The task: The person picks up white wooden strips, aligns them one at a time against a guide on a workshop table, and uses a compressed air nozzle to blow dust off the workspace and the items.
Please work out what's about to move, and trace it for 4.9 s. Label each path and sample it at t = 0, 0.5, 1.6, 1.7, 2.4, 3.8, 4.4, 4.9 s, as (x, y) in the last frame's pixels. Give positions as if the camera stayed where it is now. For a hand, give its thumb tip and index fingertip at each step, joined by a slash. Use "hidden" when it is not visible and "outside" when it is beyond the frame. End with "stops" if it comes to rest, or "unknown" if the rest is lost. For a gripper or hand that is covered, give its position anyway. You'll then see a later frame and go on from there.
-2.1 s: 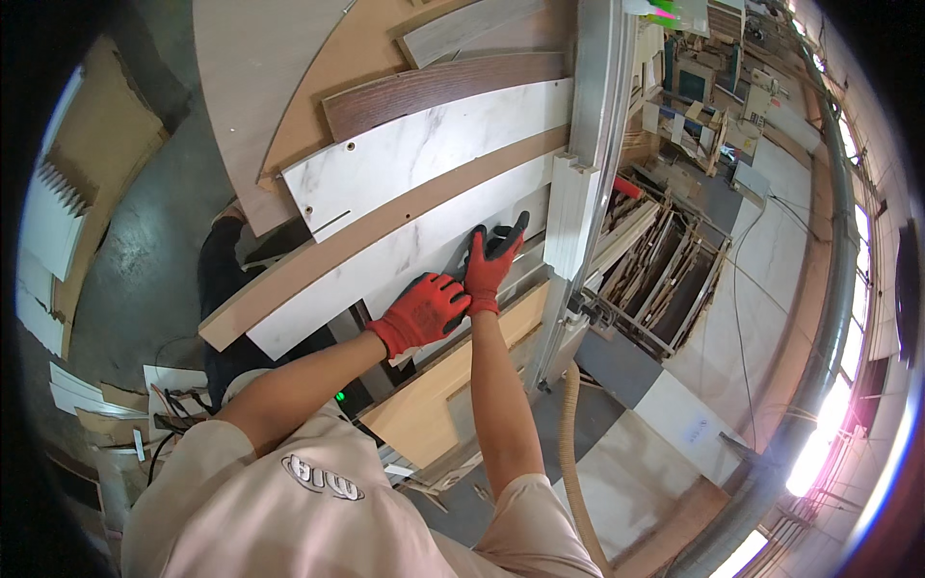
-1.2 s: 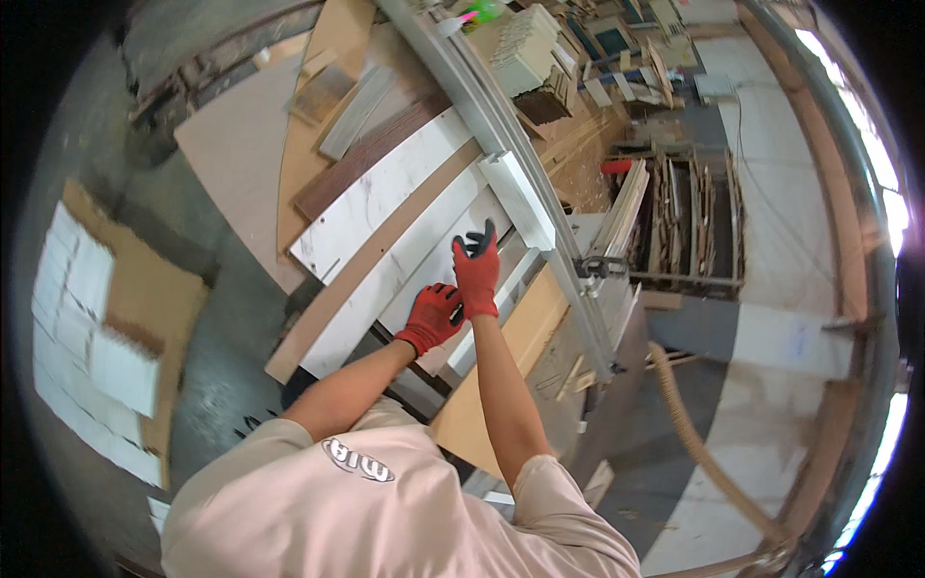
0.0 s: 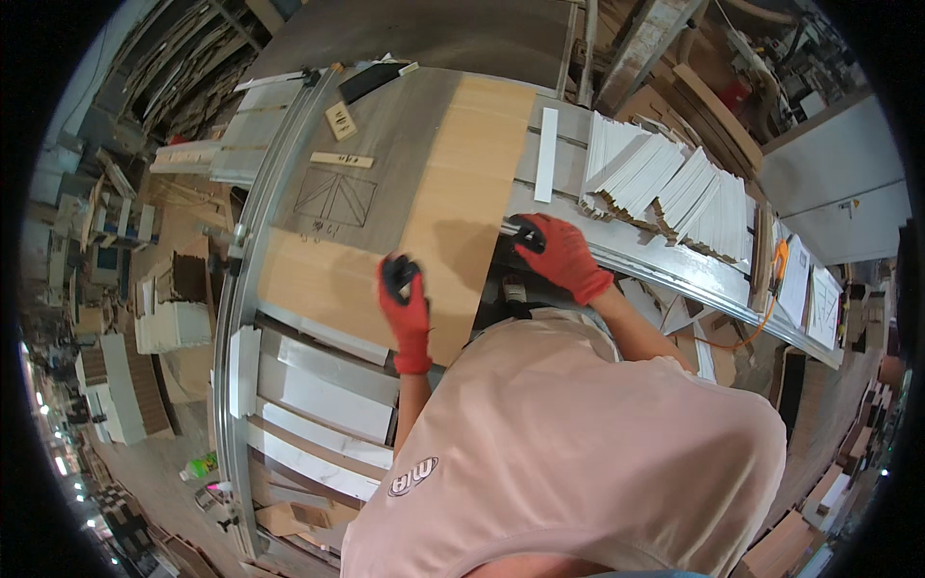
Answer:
bundle of white wooden strips: (546, 155) hidden hidden hidden (571, 81) (514, 175) (531, 183) (532, 189)
left hand: (414, 270)/(396, 256) (516, 164)/(524, 168) (534, 145)/(522, 150) (535, 144)/(523, 150) (546, 159)/(529, 158) (508, 176)/(509, 164) (515, 174)/(526, 175) (511, 173)/(525, 178)
right hand: (520, 245)/(520, 219) (533, 183)/(527, 162) (510, 157)/(500, 140) (510, 157)/(501, 139) (565, 91)/(571, 68) (534, 203)/(528, 176) (631, 172)/(651, 156) (683, 245)/(684, 256)

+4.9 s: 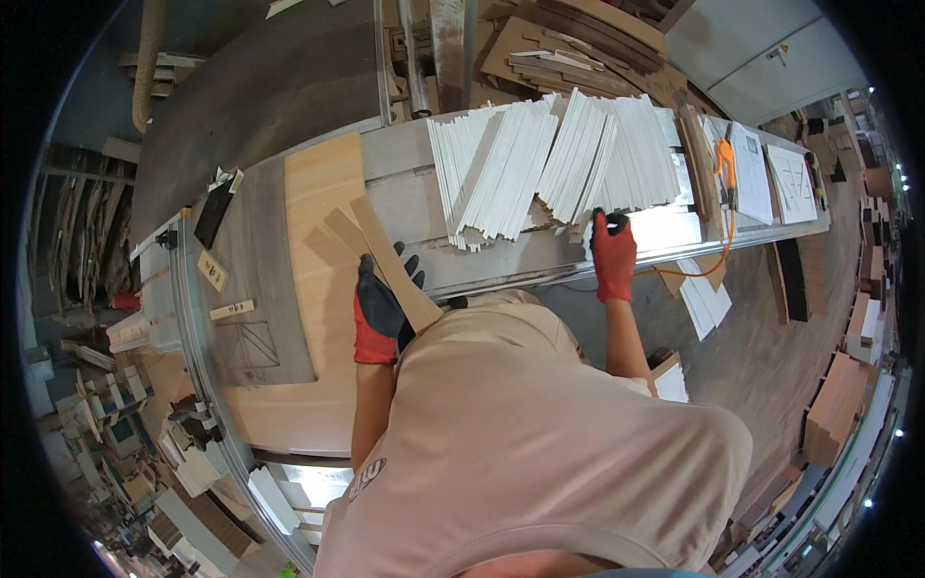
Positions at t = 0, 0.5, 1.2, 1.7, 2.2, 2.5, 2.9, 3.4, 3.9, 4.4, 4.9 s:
bundle of white wooden strips: (390, 267) (388, 263) (380, 241) (330, 241) (308, 260) (305, 268) (300, 273) (268, 238) (242, 211) (242, 204) (243, 198)
left hand: (364, 258)/(385, 246) (368, 251)/(384, 240) (352, 240)/(377, 214) (339, 246)/(343, 223) (355, 276)/(306, 262) (352, 283)/(312, 263) (343, 286)/(318, 263) (282, 267)/(249, 248) (238, 252)/(217, 237) (238, 242)/(221, 231) (239, 236)/(218, 227)
right hand: (598, 214)/(605, 222) (596, 229)/(595, 227) (586, 213)/(576, 200) (414, 293)/(402, 260) (311, 297)/(286, 275) (312, 302)/(292, 284) (306, 294)/(284, 279) (280, 190)/(275, 174) (270, 150)/(271, 145) (259, 161)/(264, 141) (261, 187)/(244, 170)

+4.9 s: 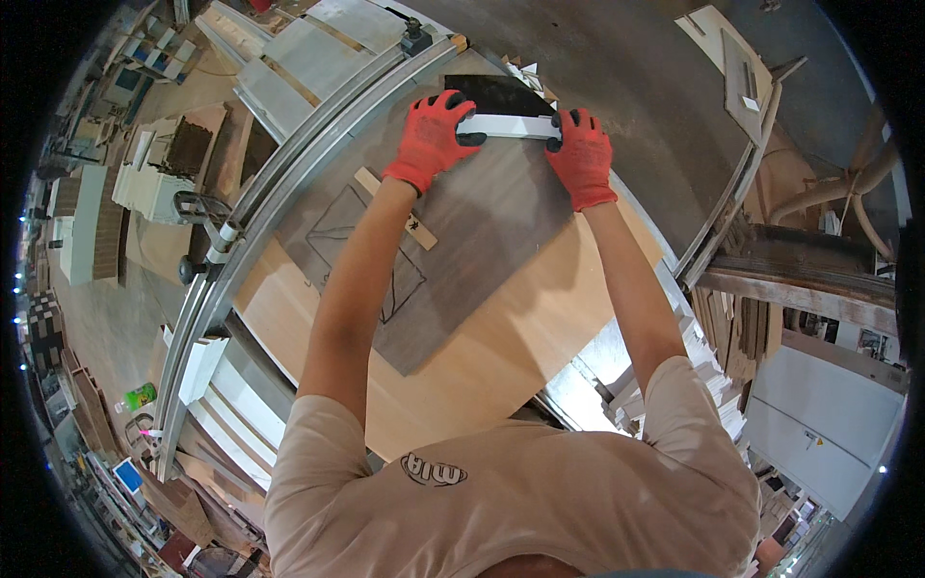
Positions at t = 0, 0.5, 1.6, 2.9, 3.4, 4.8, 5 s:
sliding saw table with wooden jig: (426, 318) (426, 318) (426, 318) (426, 318) (415, 308) (424, 300) (426, 299)
left hand: (476, 143)/(470, 105) (443, 146)/(441, 101) (474, 140)/(479, 111) (462, 148)/(458, 97) stops
right hand: (549, 145)/(560, 113) (521, 147)/(524, 126) (552, 136)/(568, 112) (498, 144)/(499, 117) (489, 138)/(485, 123) (499, 161)/(489, 119) (492, 138)/(489, 119)

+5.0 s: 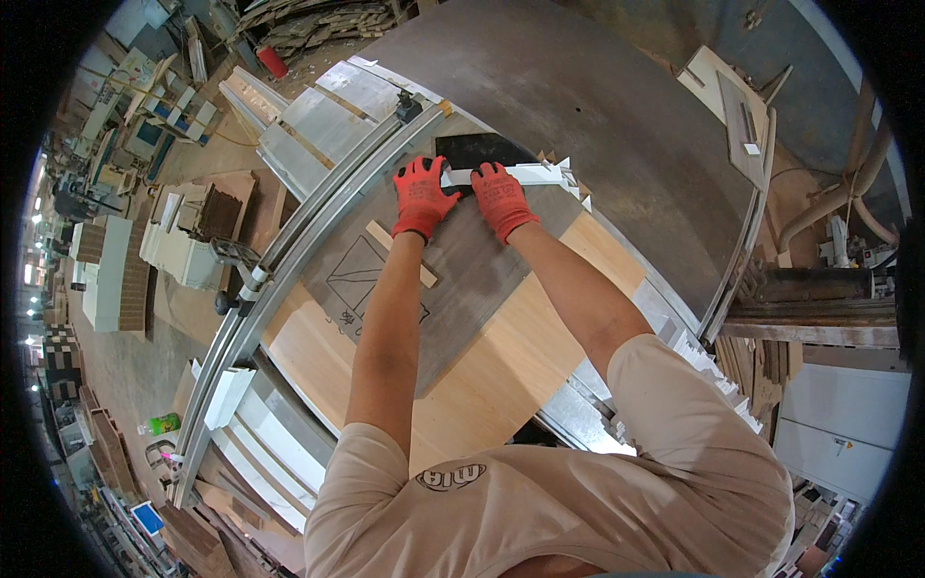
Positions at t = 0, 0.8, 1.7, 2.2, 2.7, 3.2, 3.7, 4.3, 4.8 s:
bundle of white wooden strips: (504, 175) (504, 174) (507, 172) (505, 175) (521, 177) (416, 268) (255, 398) (253, 359) hidden
sliding saw table with wooden jig: (431, 332) (430, 333) (439, 327) (433, 337) (438, 328) (416, 347) stops
left hand: (457, 197)/(444, 161) (457, 192)/(444, 159) (463, 190)/(445, 156) (472, 195)/(443, 163) (508, 172)/(514, 182) (409, 272)/(411, 275) (251, 396)/(257, 400) (263, 374)/(259, 366) (329, 389)/(330, 372)
right hand: (480, 190)/(476, 174) (480, 185)/(477, 171) (484, 191)/(481, 169) (552, 188)/(571, 158) (571, 183)/(579, 169) (532, 311)/(535, 285) (459, 437)/(447, 418) (489, 495)/(500, 472) (590, 523)/(607, 515)

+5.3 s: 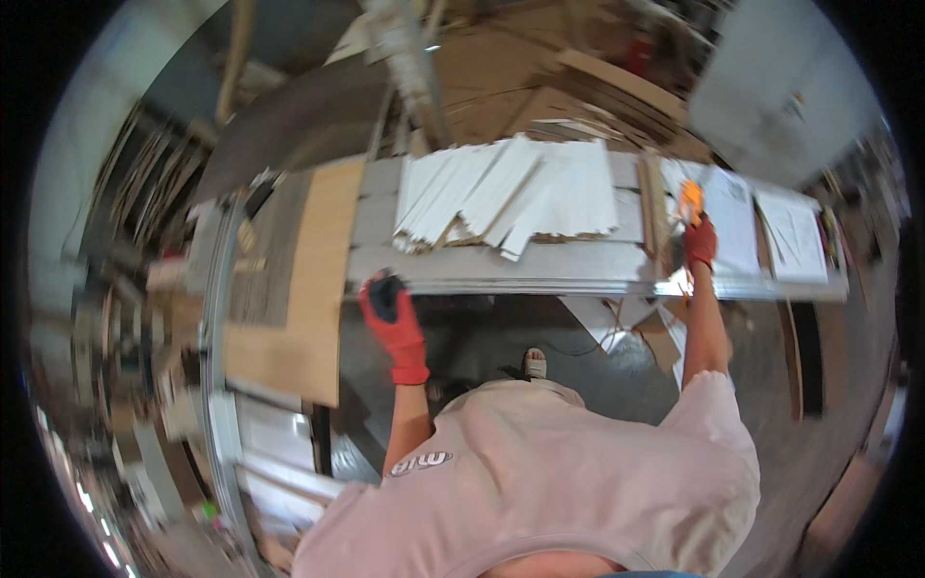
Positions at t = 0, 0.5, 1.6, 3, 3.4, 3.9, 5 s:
orange compressed air nozzle: (692, 201) (719, 193) (358, 168) (227, 202) (201, 203) (216, 329) (151, 331)
left hand: (396, 292)/(374, 281) (416, 339)/(391, 325) (322, 371)/(316, 361) (308, 361)/(303, 357) (233, 411)/(206, 413) unknown
right hand: (687, 221)/(695, 214) (708, 208)/(699, 193) (368, 145)/(357, 162) (241, 195)/(245, 211) (231, 192)/(226, 210) (247, 268)/(255, 298) (207, 303)/(218, 310)

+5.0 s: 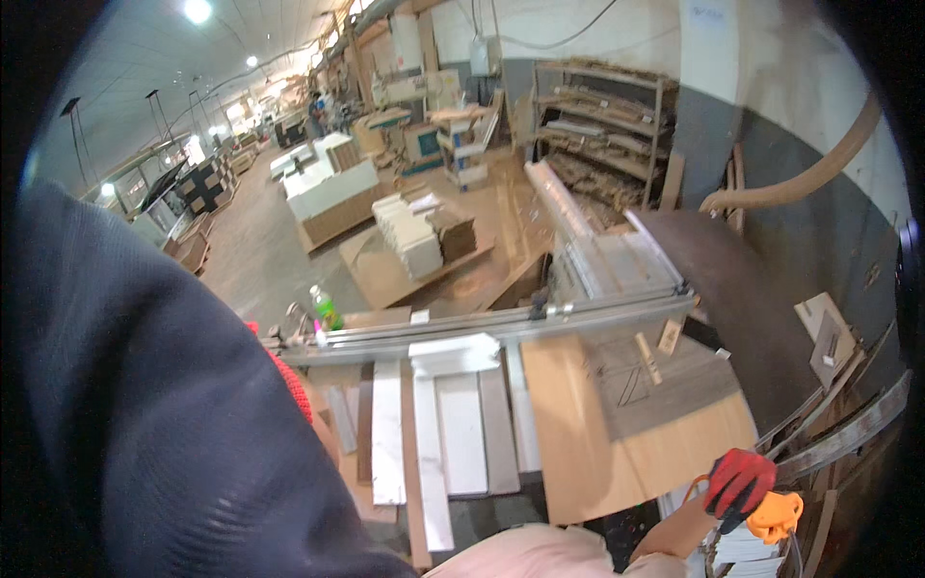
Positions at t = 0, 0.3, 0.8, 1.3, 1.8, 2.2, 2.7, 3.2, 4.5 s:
orange compressed air nozzle: (773, 516) (793, 548) (737, 487) (632, 557) (593, 576) outside outside outside outside
left hand: (224, 450)/(60, 307) (222, 494)/(49, 343) (267, 514)/(140, 410) (493, 490)/(479, 439) (509, 439)/(486, 369) (552, 414)/(538, 337) (533, 528)/(512, 452) unknown
right hand: (755, 517)/(742, 519) (758, 539)/(752, 539) (728, 523)/(727, 505) (633, 563)/(643, 560) outside outside outside outside unknown

